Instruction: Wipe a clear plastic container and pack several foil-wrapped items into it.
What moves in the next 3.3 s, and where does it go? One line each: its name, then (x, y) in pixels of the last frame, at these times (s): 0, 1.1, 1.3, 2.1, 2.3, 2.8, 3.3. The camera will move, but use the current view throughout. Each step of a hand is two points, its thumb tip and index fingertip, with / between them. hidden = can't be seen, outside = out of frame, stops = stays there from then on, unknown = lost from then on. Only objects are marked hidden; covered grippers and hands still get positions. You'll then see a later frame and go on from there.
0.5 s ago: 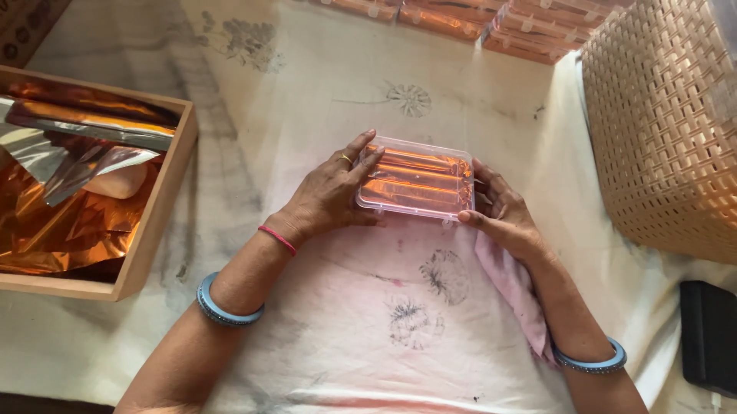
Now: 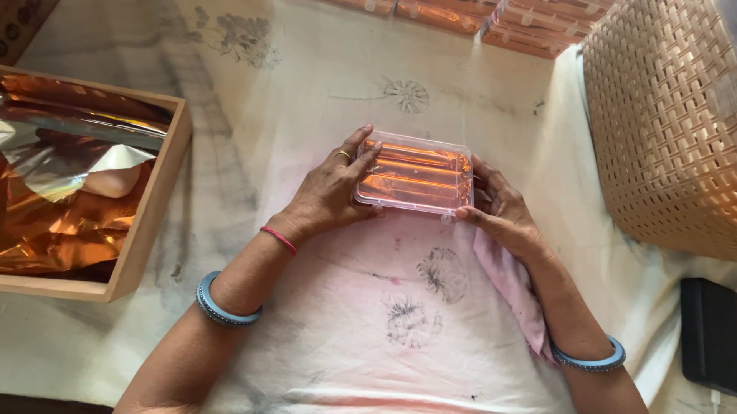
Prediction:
right hand: (458, 214)/(469, 157) (457, 210)/(468, 160) (454, 210)/(462, 163) (440, 216)/(457, 167) (440, 214)/(458, 168) (443, 214)/(459, 166) (467, 193)/(463, 166)

